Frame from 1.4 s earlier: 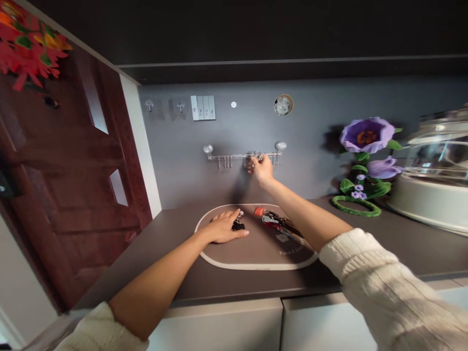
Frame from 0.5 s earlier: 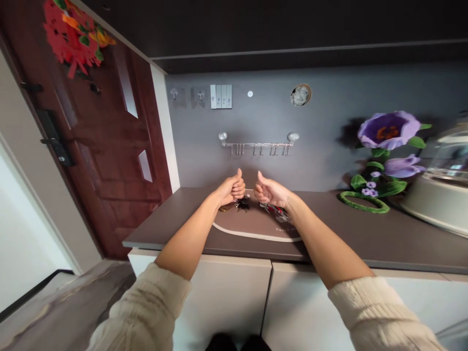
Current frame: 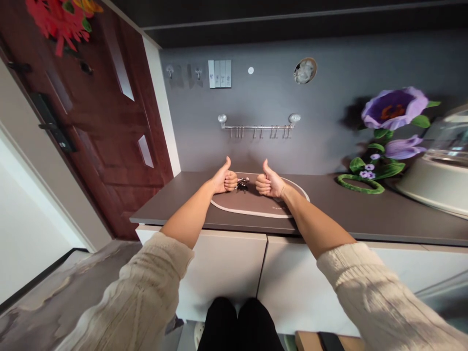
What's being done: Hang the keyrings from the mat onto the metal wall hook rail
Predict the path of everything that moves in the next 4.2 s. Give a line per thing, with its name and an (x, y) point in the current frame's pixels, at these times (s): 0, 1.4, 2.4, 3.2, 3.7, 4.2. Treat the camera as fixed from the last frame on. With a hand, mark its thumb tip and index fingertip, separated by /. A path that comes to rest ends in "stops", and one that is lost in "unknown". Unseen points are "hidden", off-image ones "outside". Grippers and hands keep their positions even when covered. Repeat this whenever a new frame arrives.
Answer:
small black-headed key on a ring: hidden (245, 180) (242, 174) (245, 175) (241, 159) (232, 141)
left hand: (228, 156)/(225, 177) (242, 182)/(243, 185) (243, 169)/(241, 170) (245, 169)/(244, 169) (224, 159)/(228, 164) (218, 159)/(223, 162)
right hand: (265, 160)/(270, 180) (250, 176)/(252, 174) (245, 173)/(246, 172) (246, 170)/(249, 172) (244, 154)/(244, 157) (235, 139)/(234, 139)

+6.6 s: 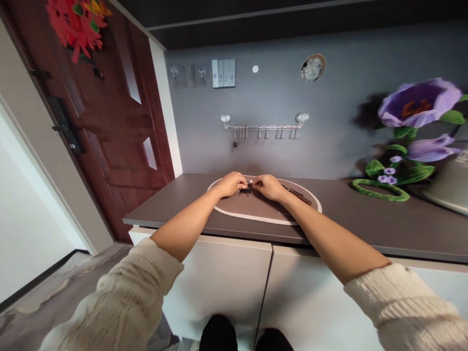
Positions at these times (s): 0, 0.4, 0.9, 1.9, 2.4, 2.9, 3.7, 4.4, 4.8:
bunch of black-headed keys: (247, 190) (245, 187) (247, 180) (250, 177) (246, 151) (240, 144) stops
keyring with brown and gold strap: (233, 189) (233, 189) (233, 189) (233, 189) (233, 189) (233, 189) (233, 189) (240, 186) (244, 185)
left hand: (247, 186)/(248, 189) (244, 180)/(246, 183) (245, 172)/(245, 175) (247, 167)/(247, 170) (231, 164)/(233, 171) (229, 163)/(231, 169) (229, 164)/(231, 169) (245, 181)/(243, 183) (242, 185)/(241, 188)
right hand: (254, 186)/(251, 187) (252, 186)/(250, 187) (249, 176)/(249, 177) (253, 172)/(254, 174) (249, 146)/(251, 149) (244, 138)/(243, 138) (244, 142)/(243, 142) (254, 158)/(252, 159) (257, 174)/(255, 176)

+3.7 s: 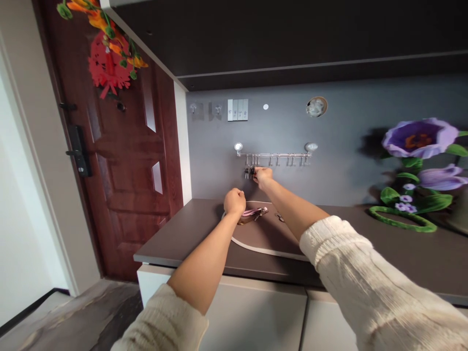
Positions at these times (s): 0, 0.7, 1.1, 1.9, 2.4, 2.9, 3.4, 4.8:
keyring with brown and gold strap: (249, 218) (256, 215) (260, 214) (263, 208) (262, 209) (266, 211) (270, 204) (253, 178)
left hand: (242, 191)/(244, 197) (260, 210)/(257, 211) (257, 214)/(255, 217) (255, 200)/(255, 203) (258, 198)/(258, 200) (268, 202)/(266, 204) (256, 195)/(256, 199) (245, 188)/(247, 192)
right hand: (255, 170)/(254, 169) (268, 186)/(266, 187) (272, 202)/(270, 204) (268, 201)/(267, 203) (270, 197)/(269, 198) (275, 190)/(272, 193) (279, 185)/(277, 187) (261, 163)/(259, 168)

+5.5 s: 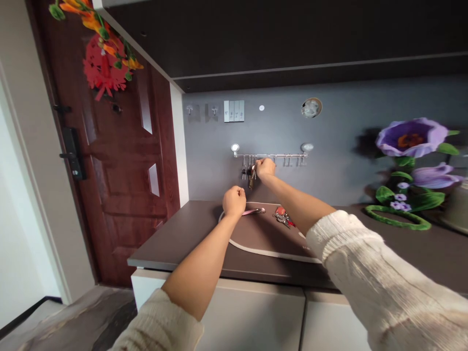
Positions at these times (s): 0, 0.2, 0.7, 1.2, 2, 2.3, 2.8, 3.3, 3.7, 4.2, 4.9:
keyring with pink loop strap: (252, 212) (252, 212) (252, 212) (252, 212) (265, 211) (263, 213) (259, 211) (264, 209) (266, 209) (267, 204) (259, 176)
left hand: (242, 189)/(244, 193) (242, 189)/(244, 193) (242, 190)/(244, 193) (250, 200)/(251, 201) (262, 210)/(262, 211) (259, 206)/(260, 208) (261, 195)/(261, 196) (264, 190)/(262, 189) (265, 191)/(262, 189) (264, 189)/(263, 189) (248, 184)/(250, 188)
right hand: (257, 161)/(255, 166) (258, 163)/(255, 167) (257, 167)/(255, 170) (268, 178)/(264, 178) (276, 204)/(271, 201) (274, 204)/(268, 202) (267, 201)/(265, 201) (268, 194)/(267, 196) (270, 192)/(269, 194) (274, 189)/(273, 192) (266, 164)/(265, 165)

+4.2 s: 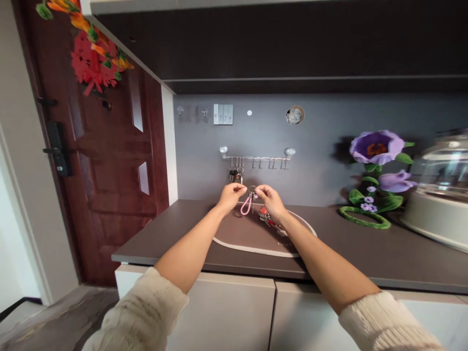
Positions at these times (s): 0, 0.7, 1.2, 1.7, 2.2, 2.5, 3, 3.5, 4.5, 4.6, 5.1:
keyring with pink loop strap: (248, 203) (244, 177) (242, 177) (241, 179) stops
left hand: (247, 189)/(247, 190) (234, 184)/(235, 188) (233, 184)/(235, 187) (233, 184)/(235, 187) (233, 185)/(235, 188) (234, 185)/(236, 188) (237, 188)/(238, 190) (245, 196)/(245, 197) (262, 219)/(262, 223) (261, 218)/(261, 222) (254, 211)/(256, 215)
right hand: (256, 189)/(256, 192) (252, 166)/(250, 166) (247, 165)/(246, 165) (247, 168)/(247, 168) (247, 171)/(247, 172) (249, 173)/(247, 173) (257, 168)/(255, 170) (267, 185)/(266, 186) (270, 205)/(267, 203) (270, 206)/(266, 204) (271, 207)/(266, 207)

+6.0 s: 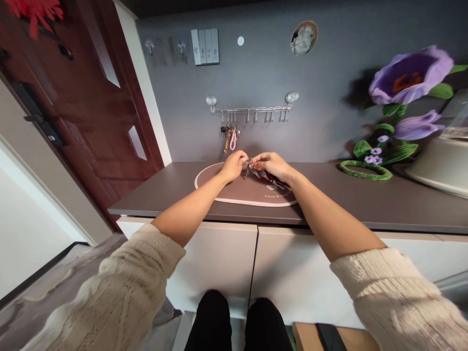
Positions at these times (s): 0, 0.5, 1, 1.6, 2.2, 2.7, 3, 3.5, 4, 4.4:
keyring with silver keys: (248, 168) (250, 165) (252, 161) (253, 131) (249, 128) (250, 133) stops
left hand: (244, 158)/(247, 161) (246, 157)/(248, 159) (247, 154)/(250, 157) (240, 151)/(244, 154) (238, 151)/(242, 153) (239, 152)/(242, 155) (240, 153)/(242, 156) (245, 158)/(245, 160) (253, 171)/(251, 172) (251, 170)/(252, 173)
right hand: (253, 165)/(251, 163) (252, 160)/(253, 162) (256, 154)/(258, 157) (257, 128)/(256, 127) (253, 120)/(251, 120) (252, 126)/(251, 126) (252, 127)/(251, 128) (257, 133)/(257, 134) (264, 159)/(263, 159) (261, 166)/(259, 168)

